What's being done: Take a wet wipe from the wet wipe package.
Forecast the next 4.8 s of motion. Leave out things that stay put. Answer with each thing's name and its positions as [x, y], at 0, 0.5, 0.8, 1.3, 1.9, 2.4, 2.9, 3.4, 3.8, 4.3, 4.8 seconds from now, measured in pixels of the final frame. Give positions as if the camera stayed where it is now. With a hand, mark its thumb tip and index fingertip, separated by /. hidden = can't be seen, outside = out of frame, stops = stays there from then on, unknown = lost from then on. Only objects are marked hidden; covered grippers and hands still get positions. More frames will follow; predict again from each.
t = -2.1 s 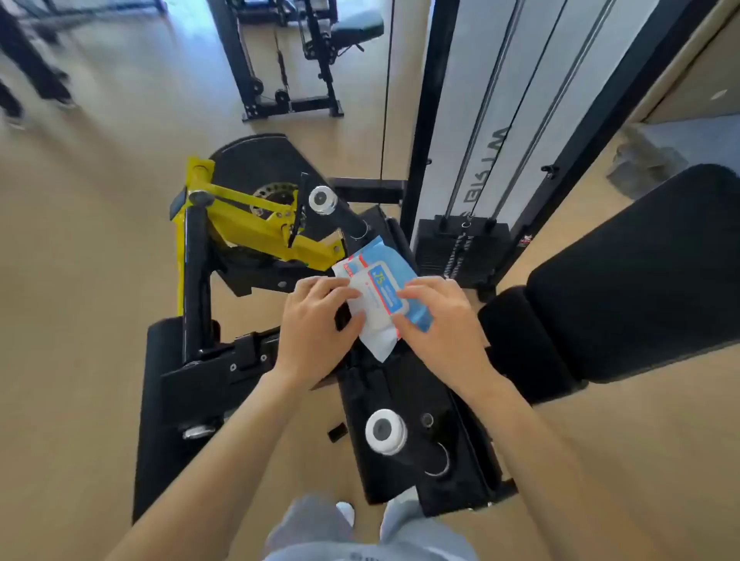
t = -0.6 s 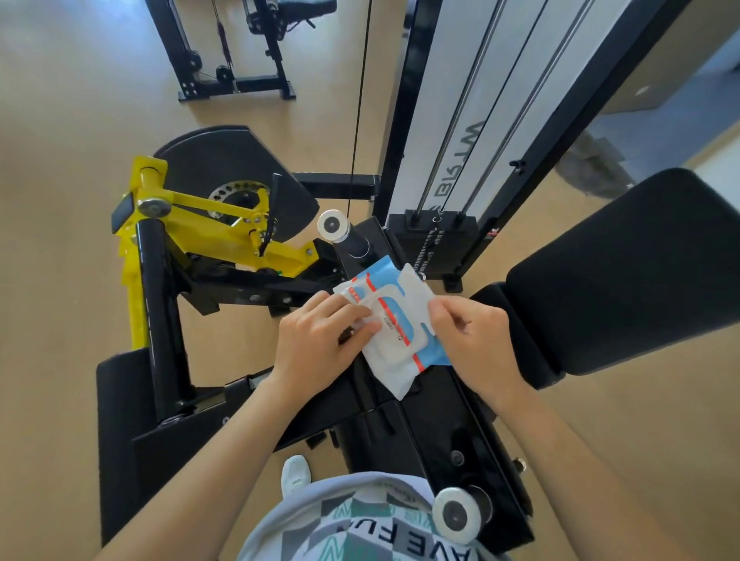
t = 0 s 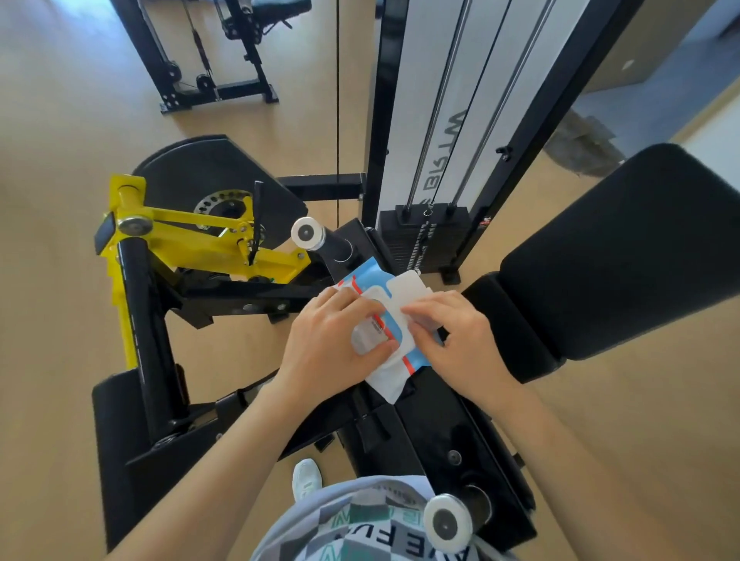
white wet wipe: hidden hidden hidden [376, 316] [379, 310] [395, 292] [462, 292] [453, 316] [420, 348] [428, 330] [393, 333]
left hand: [397, 338]/[380, 312] [373, 319]/[363, 321] [340, 303]/[337, 299] [339, 303]/[336, 302] [341, 303]/[340, 283] [364, 308]/[360, 304] [374, 329]/[369, 312] [381, 358]/[392, 344] [357, 311]/[356, 288] [374, 329]/[371, 302] [364, 308]/[368, 309]
right hand: [411, 325]/[406, 306] [399, 333]/[400, 312] [391, 325]/[391, 310] [385, 298]/[389, 300] [377, 305]/[380, 301] [395, 283]/[398, 286] [459, 259]/[454, 261] [440, 290]/[435, 290] [394, 317]/[404, 333] [427, 291]/[411, 291] [422, 311]/[414, 289]

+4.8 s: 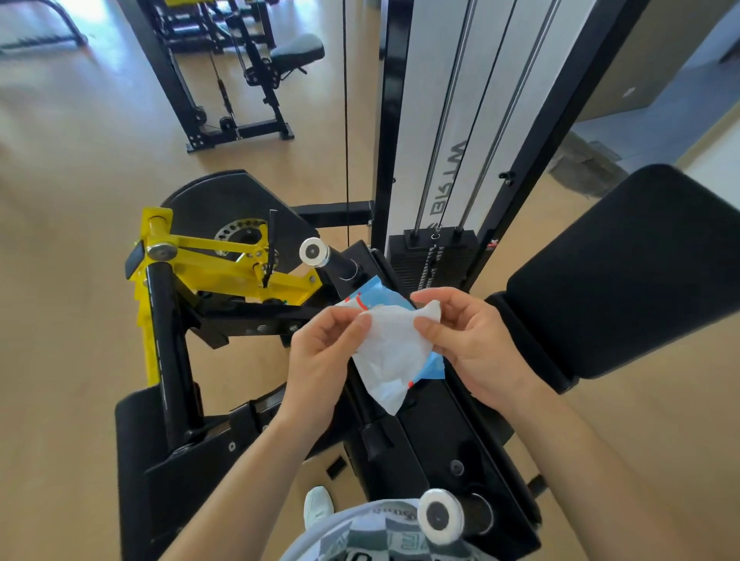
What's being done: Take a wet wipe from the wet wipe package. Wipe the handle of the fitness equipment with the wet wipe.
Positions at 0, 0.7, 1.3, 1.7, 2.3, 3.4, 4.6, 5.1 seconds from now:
white wet wipe: [393, 342] [384, 345] [369, 330] [353, 303] [350, 269] [352, 274] [349, 273] [320, 267]
left hand: [365, 318]/[370, 320] [377, 327]/[389, 318] [314, 317]/[316, 322] [304, 298]/[312, 304] [347, 284]/[339, 264] [342, 276]/[336, 262] [348, 276]/[341, 262] [308, 277]/[291, 252]
right hand: [419, 321]/[413, 301] [399, 328]/[399, 322] [416, 302]/[418, 302] [398, 268]/[398, 269] [348, 270]/[338, 247] [349, 272]/[336, 253] [351, 273]/[340, 257] [335, 266]/[324, 240]

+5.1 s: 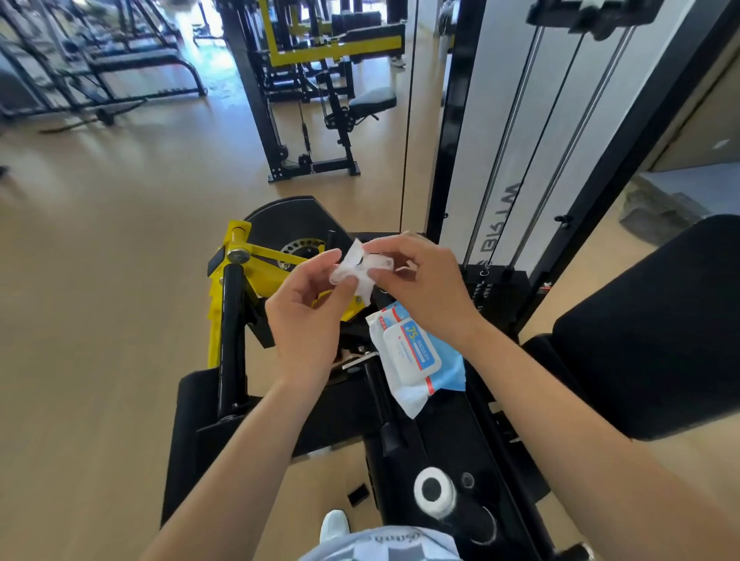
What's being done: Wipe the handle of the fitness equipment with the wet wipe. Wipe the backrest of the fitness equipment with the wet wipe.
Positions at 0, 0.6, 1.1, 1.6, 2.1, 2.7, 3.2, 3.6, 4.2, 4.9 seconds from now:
white wet wipe: [361, 270] [409, 438] [437, 499] [472, 529] [463, 518] [485, 538] [453, 498] [479, 539] [605, 540] [640, 428]
left hand: [349, 276]/[339, 254] [388, 448]/[373, 450] [404, 520]/[424, 514] [463, 538]/[460, 514] [452, 523]/[447, 495] [486, 543]/[476, 520] [441, 503]/[430, 474] [473, 538]/[465, 516] outside/[549, 558] [621, 423]/[623, 428]
right hand: [374, 271]/[367, 248] [450, 419]/[453, 427] [475, 492]/[471, 507] [480, 526]/[473, 488] [472, 518]/[462, 481] [481, 534]/[472, 499] [455, 500]/[444, 464] [486, 530]/[476, 501] [626, 539]/[608, 529] [658, 430]/[610, 417]

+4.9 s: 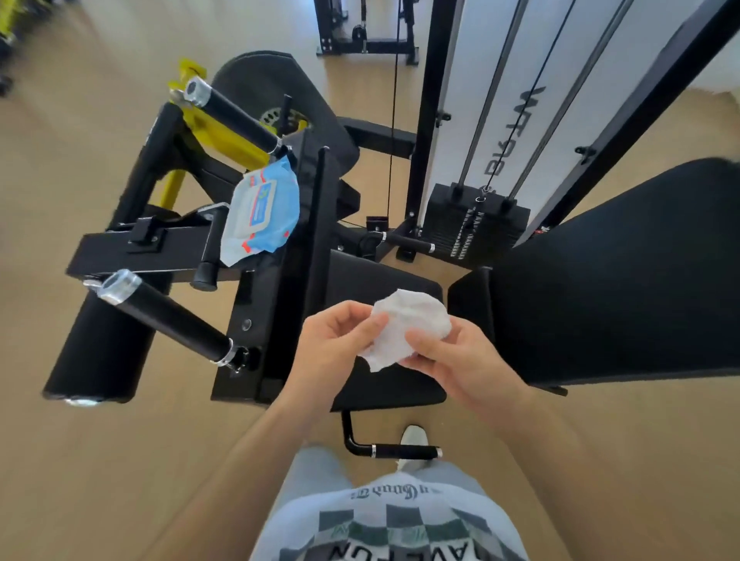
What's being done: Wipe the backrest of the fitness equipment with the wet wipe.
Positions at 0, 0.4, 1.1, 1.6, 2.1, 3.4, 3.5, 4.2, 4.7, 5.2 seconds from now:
white wet wipe: [404, 326] [392, 316] [376, 307] [315, 328] [310, 358] [315, 278] [316, 297] [327, 209] [326, 210] [337, 180]
left hand: [381, 314]/[387, 321] [351, 306]/[348, 292] [312, 318]/[313, 304] [270, 388]/[246, 376] [268, 384]/[246, 377] [267, 388]/[245, 378] [270, 381]/[253, 371] [297, 303]/[286, 288] [296, 290]/[289, 288] [295, 288]/[288, 287]
right hand: [408, 328]/[395, 315] [408, 299]/[405, 287] [382, 284]/[384, 297] [319, 326]/[311, 321] [313, 375]/[301, 362] [320, 313]/[303, 289] [322, 339]/[301, 315] [341, 236]/[317, 210] [332, 243]/[316, 211] [337, 209]/[332, 171]

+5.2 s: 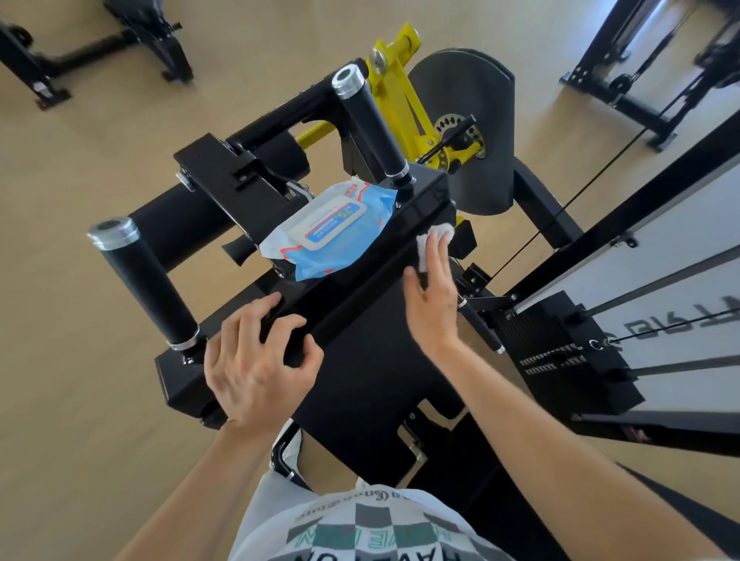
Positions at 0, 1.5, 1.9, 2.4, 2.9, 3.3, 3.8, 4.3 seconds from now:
white wet wipe: [434, 244] [446, 239] [392, 292] [381, 299] [370, 313] [275, 409] [271, 403] [293, 384]
left hand: [295, 325]/[292, 318] [295, 326]/[290, 321] [295, 327]/[290, 322] [292, 337]/[289, 323] [238, 374]/[238, 346] [190, 394]/[184, 372] stops
right hand: [410, 271]/[436, 231] [494, 222]/[450, 225] [446, 255]/[397, 268] [422, 264]/[377, 274] [415, 285]/[374, 293] [328, 362]/[284, 382] [310, 356]/[272, 367] [339, 354]/[300, 358]

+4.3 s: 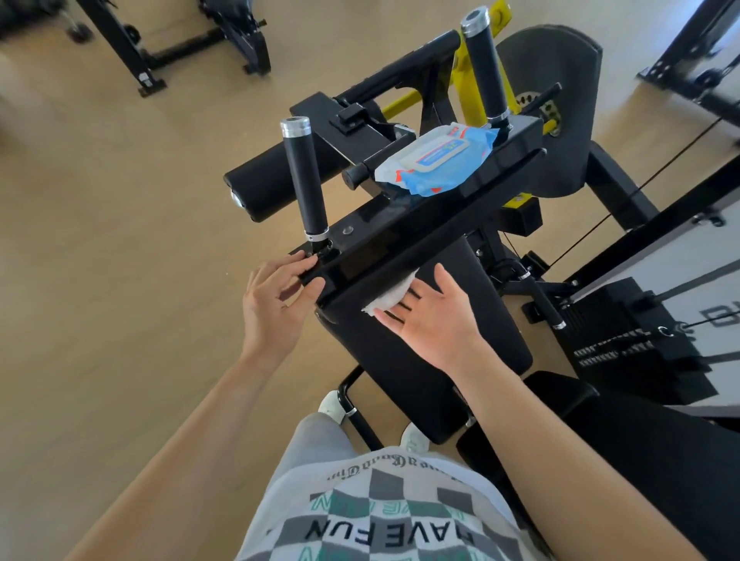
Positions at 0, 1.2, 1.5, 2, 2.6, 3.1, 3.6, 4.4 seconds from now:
white wet wipe: [391, 294] [327, 345] [298, 334] [320, 322] [314, 312] [324, 314] [348, 323] [449, 238]
left hand: [316, 281]/[313, 258] [290, 332]/[293, 300] [291, 336]/[295, 334] [316, 316]/[313, 318] [309, 305]/[309, 303] [310, 299]/[304, 297] [338, 319]/[344, 319] [362, 316]/[361, 289]
right hand: [436, 268]/[397, 274] [323, 364]/[324, 336] [299, 343]/[304, 337] [328, 331]/[337, 331] [317, 323]/[320, 322] [338, 330]/[343, 326] [350, 328]/[361, 314] [450, 237]/[450, 228]

